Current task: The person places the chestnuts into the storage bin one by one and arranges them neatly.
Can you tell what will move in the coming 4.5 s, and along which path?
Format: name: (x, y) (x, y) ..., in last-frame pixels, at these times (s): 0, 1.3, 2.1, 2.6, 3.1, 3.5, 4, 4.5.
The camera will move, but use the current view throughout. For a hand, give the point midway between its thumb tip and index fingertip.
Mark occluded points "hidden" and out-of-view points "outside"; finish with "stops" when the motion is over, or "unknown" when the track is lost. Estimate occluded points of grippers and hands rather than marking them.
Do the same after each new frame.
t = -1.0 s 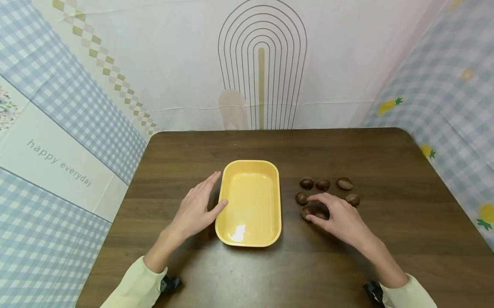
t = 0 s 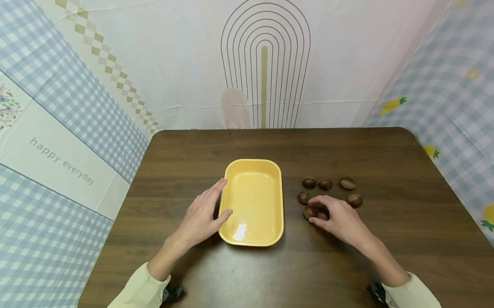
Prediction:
brown chestnut: (310, 213) (311, 212) (312, 197) (302, 192) (278, 194) (256, 201) (241, 213) (234, 227)
right hand: (311, 211) (311, 210) (312, 198) (303, 193) (279, 195) (258, 202) (242, 213) (236, 228)

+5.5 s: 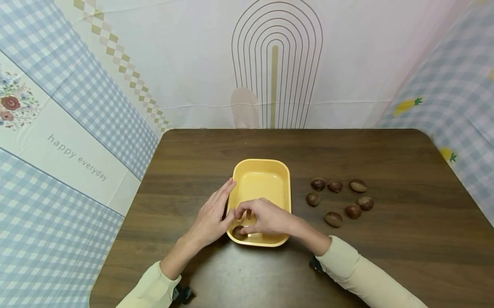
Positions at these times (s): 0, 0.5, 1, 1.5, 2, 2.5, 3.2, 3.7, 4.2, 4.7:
right hand: (241, 226) (249, 207) (276, 184) (302, 181) (311, 187) (314, 191) (313, 196) (311, 201) stops

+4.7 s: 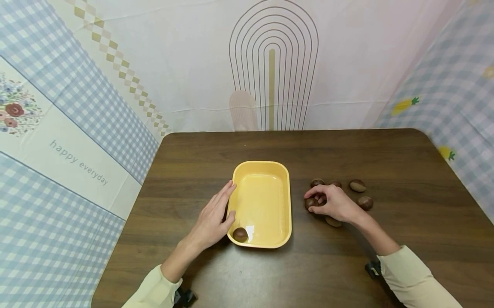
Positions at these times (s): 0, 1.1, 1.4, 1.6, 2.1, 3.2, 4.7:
brown chestnut: (311, 204) (311, 186) (304, 182) (297, 181) (275, 189) (248, 212) (241, 223)
right hand: (309, 204) (309, 186) (302, 182) (295, 181) (273, 190) (248, 213) (250, 202)

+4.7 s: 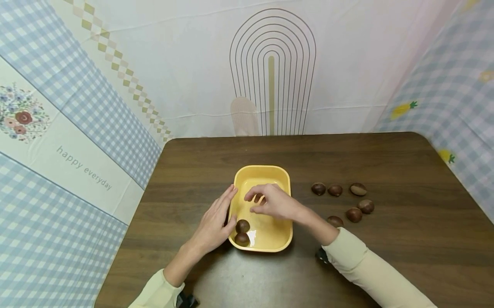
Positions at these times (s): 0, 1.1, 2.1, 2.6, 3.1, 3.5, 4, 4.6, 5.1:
dark brown chestnut: (318, 188) (318, 188) (318, 188) (318, 188) (318, 188) (318, 188) (319, 185) (319, 181) (314, 177)
right hand: (251, 205) (308, 170) (319, 179) (318, 184) (316, 188) (316, 188) (317, 185) (318, 180) (313, 177)

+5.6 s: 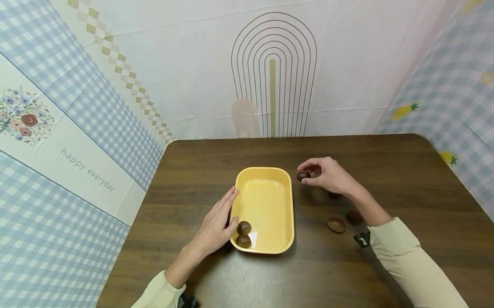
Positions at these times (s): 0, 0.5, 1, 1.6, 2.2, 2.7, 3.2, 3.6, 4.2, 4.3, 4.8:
dark brown chestnut: (303, 175) (287, 179) (270, 188) (253, 201) (249, 210) (246, 214) stops
right hand: (302, 176) (287, 180) (269, 189) (252, 202) (248, 212) (246, 214) (248, 205) (252, 196) (266, 178) (270, 175) (296, 170)

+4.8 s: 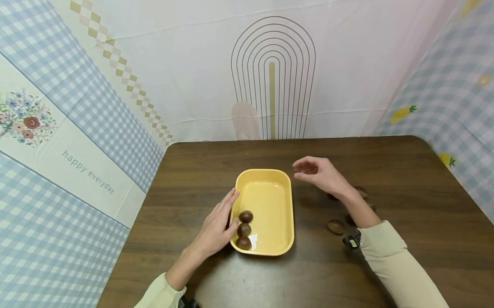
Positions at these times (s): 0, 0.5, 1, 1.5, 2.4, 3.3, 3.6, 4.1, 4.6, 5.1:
reddish-brown chestnut: (336, 194) (336, 194) (336, 194) (336, 194) (335, 193) (334, 188) (331, 184) (325, 178) (313, 172) (297, 170)
right hand: (296, 171) (323, 177) (330, 184) (331, 189) (332, 192) (331, 187) (329, 183) (322, 177) (311, 172) (295, 171)

